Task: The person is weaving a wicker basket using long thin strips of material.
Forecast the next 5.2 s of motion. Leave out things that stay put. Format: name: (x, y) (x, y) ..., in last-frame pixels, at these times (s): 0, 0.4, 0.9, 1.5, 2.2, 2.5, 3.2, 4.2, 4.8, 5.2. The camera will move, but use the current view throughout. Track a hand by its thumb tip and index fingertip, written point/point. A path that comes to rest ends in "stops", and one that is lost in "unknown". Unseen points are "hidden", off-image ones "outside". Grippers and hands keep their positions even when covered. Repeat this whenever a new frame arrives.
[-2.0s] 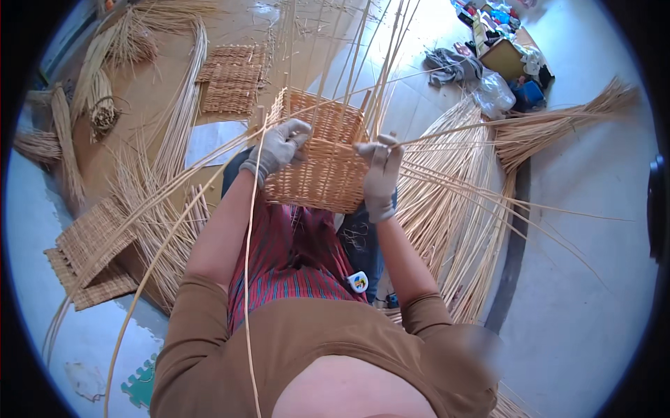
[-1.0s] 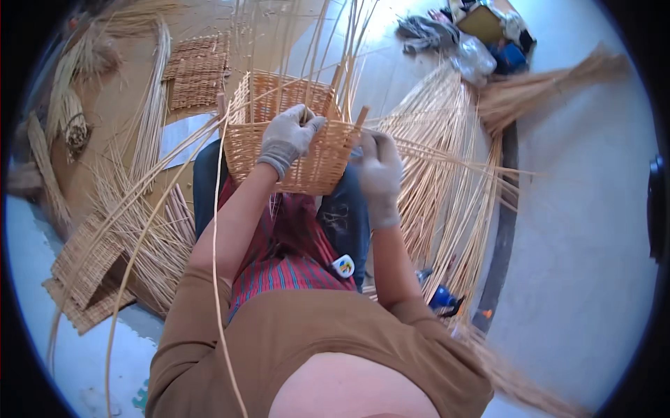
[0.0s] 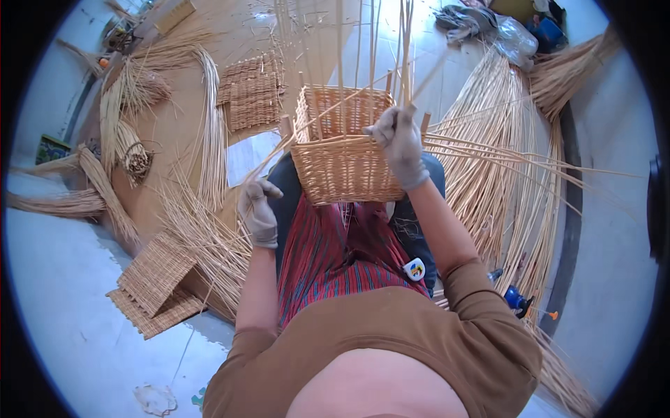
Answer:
left hand: (253, 181)/(269, 181) (314, 141)/(301, 119) (306, 132)/(295, 124) (349, 124)/(343, 137) (360, 115)/(358, 110) (385, 122)/(378, 122) (395, 142)/(396, 119) (307, 158)/(288, 141) (296, 162)/(280, 140) (299, 165)/(284, 150)
right hand: (390, 117)/(385, 120) (390, 126)/(390, 124) (381, 121)/(390, 102) (376, 92)/(378, 64) (450, 128)/(455, 126) (430, 55)/(432, 37) (387, 132)/(397, 101) (296, 92)/(332, 91) (287, 84)/(286, 89) (273, 81)/(286, 53)

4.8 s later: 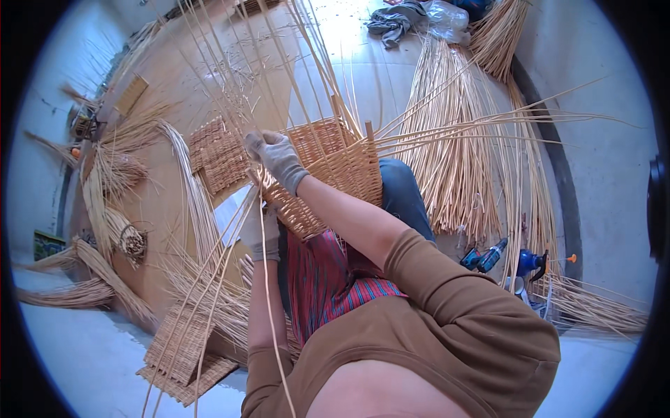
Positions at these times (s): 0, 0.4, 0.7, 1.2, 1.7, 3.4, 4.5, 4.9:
left hand: (277, 207)/(256, 190) (280, 209)/(262, 198) (284, 206)/(263, 197) (294, 171)/(280, 155) (296, 170)/(287, 166) (315, 152)/(304, 138) (264, 200)/(262, 204) (270, 201)/(265, 183)
right hand: (246, 139)/(247, 142) (230, 141)/(234, 113) (302, 152)/(301, 135) (350, 176)/(342, 168) (354, 153)/(352, 148) (351, 136)/(356, 125) (342, 185)/(336, 157) (288, 266)/(282, 259)

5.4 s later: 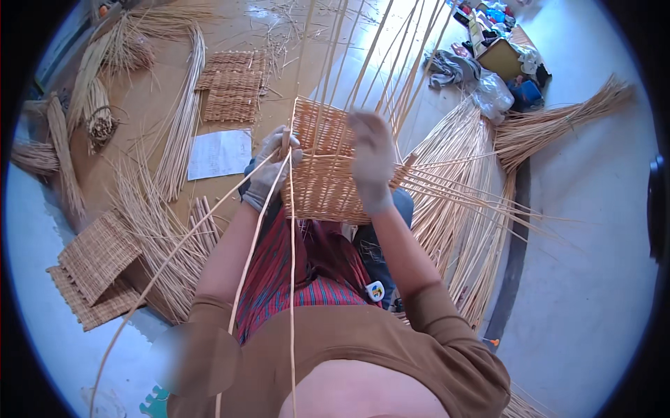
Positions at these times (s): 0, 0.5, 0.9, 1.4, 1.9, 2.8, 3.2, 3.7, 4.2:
partly woven wicker basket: (335, 163) (333, 166) (333, 164) (331, 164) (338, 162) (331, 163) (332, 161) (349, 164) (346, 163)
left hand: (300, 156)/(294, 142) (285, 156)/(281, 146) (332, 143)/(328, 146) (366, 173)/(387, 148) (288, 156)/(273, 134) (309, 178)/(309, 135) (355, 180)/(367, 144) (306, 162)/(302, 143) (291, 159)/(304, 136)
right hand: (358, 130)/(360, 110) (360, 181)/(357, 179) (381, 129)/(390, 110) (423, 146)/(435, 135) (311, 212)/(302, 192) (343, 84)/(356, 61) (398, 124)/(410, 100) (366, 199)/(361, 183) (288, 225)/(288, 213)

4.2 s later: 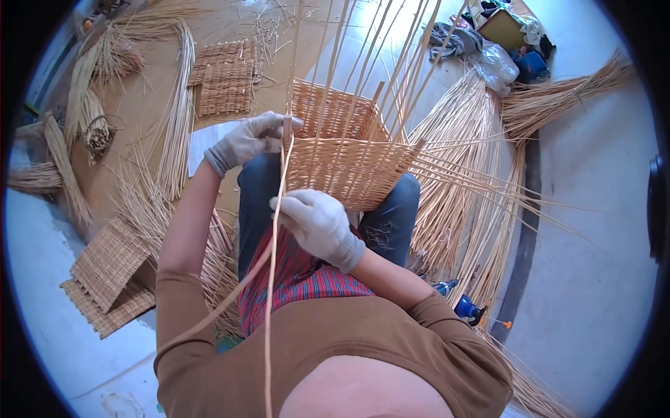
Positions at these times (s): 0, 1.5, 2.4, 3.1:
partly woven wicker basket: (341, 147) (334, 149) (327, 144) (325, 134)
left hand: (283, 148)/(294, 124) (323, 134)/(321, 117) (361, 160)/(385, 133) (360, 166)/(366, 144)
right hand: (282, 219)/(282, 207) (362, 148)/(364, 138) (454, 115)/(451, 105) (366, 162)/(363, 143)

